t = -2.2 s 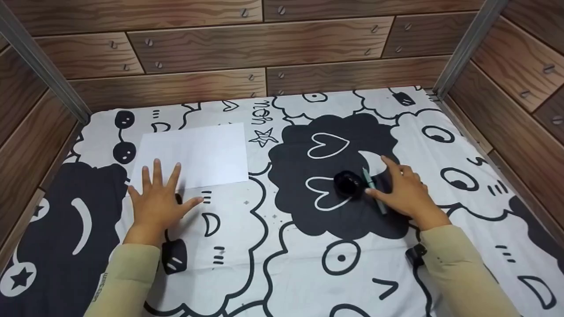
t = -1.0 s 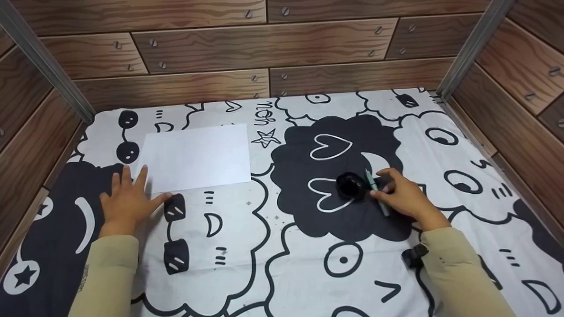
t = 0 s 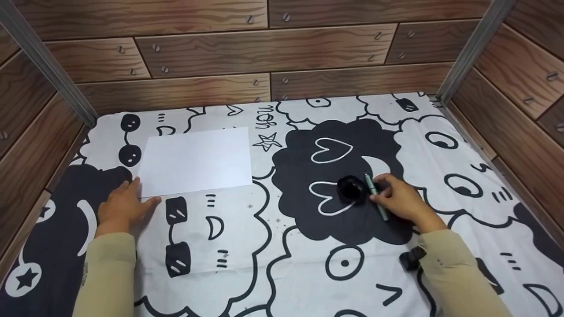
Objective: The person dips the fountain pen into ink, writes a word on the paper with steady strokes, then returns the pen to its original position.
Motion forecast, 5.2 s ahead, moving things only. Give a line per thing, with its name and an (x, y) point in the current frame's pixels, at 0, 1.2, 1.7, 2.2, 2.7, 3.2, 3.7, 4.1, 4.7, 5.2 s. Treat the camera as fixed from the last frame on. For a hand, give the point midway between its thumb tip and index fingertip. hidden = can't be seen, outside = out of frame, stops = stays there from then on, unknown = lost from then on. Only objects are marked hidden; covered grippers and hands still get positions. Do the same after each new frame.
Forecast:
white sheet of paper: (196, 162) (196, 162) (196, 162) (196, 162) (197, 161) (196, 161) (202, 160) (205, 159) (217, 164) (225, 171)
mint green fountain pen: (376, 197) (380, 198) (384, 200) (385, 201) (386, 201) (388, 195) (392, 182) (392, 180) (398, 178) (402, 179)
left hand: (162, 191) (158, 192) (156, 190) (154, 189) (156, 191) (157, 190) (162, 187) (166, 188) (174, 193) (181, 198)
right hand: (377, 192) (380, 193) (385, 195) (386, 195) (387, 196) (390, 191) (396, 185) (398, 183) (404, 180) (405, 180)

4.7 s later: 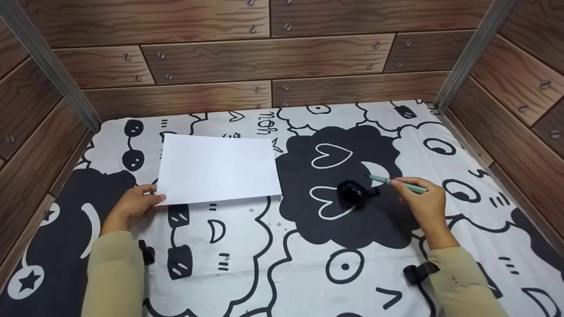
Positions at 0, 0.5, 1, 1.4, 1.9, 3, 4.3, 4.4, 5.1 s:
white sheet of paper: (219, 169) (226, 175) (241, 183) (253, 189) (259, 193) (268, 202) stops
mint green fountain pen: (397, 183) (401, 184) (400, 187) (400, 187) (395, 186) (379, 189) (375, 192) stops
left hand: (177, 197) (183, 202) (195, 207) (204, 212) (212, 217) (222, 228) (219, 221) (220, 220) (224, 219)
right hand: (403, 185) (404, 185) (396, 184) (391, 184) (382, 184) (369, 192) (366, 196) stops

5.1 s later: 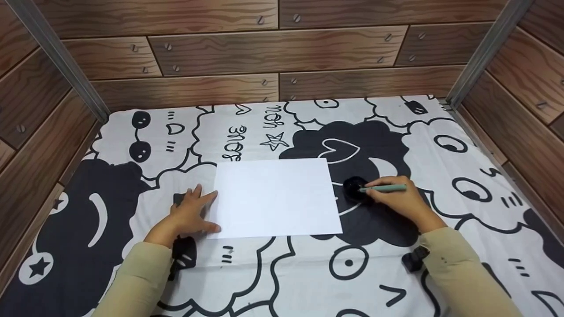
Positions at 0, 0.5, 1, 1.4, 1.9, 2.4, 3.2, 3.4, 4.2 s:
mint green fountain pen: (382, 188) (382, 189) (382, 189) (381, 189) (382, 188) (374, 180) (331, 168) (322, 168) (294, 172)
right hand: (372, 193) (373, 193) (373, 193) (372, 193) (372, 192) (364, 184) (324, 172) (315, 172) (290, 178)

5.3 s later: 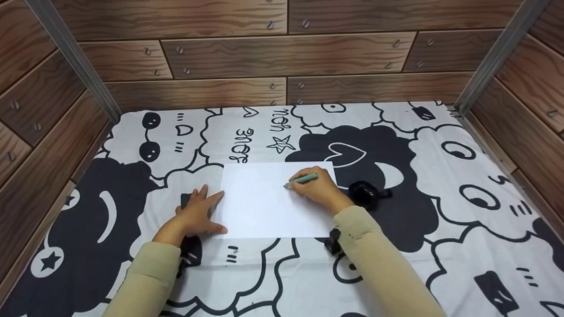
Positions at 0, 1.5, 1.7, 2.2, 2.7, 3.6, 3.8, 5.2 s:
mint green fountain pen: (300, 180) (328, 178) (329, 178) (319, 173) (311, 173) (311, 178) (311, 180) (299, 195)
right hand: (298, 187) (325, 184) (324, 185) (316, 178) (309, 178) (308, 184) (308, 187) (296, 204)

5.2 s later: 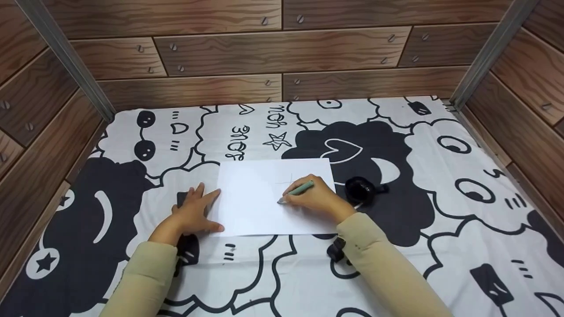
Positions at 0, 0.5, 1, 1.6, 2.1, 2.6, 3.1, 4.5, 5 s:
mint green fountain pen: (296, 192) (297, 185) (307, 177) (307, 178) (310, 180) (315, 184) (320, 189) (332, 194) (337, 189)
right hand: (293, 201) (294, 194) (303, 182) (305, 183) (306, 186) (311, 190) (316, 195) (327, 200) (329, 190)

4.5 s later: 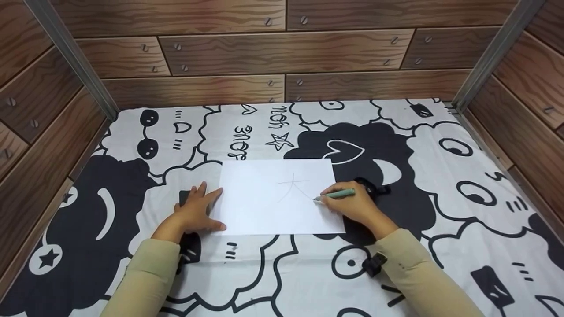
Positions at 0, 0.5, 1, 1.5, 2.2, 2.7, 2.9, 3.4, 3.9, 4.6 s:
mint green fountain pen: (334, 195) (339, 189) (345, 183) (360, 179) (384, 177) (395, 178) (398, 179) (404, 179) (397, 183) (387, 197)
right hand: (329, 200) (331, 191) (337, 183) (351, 178) (375, 175) (386, 176) (389, 177) (393, 180) (397, 180) (389, 194)

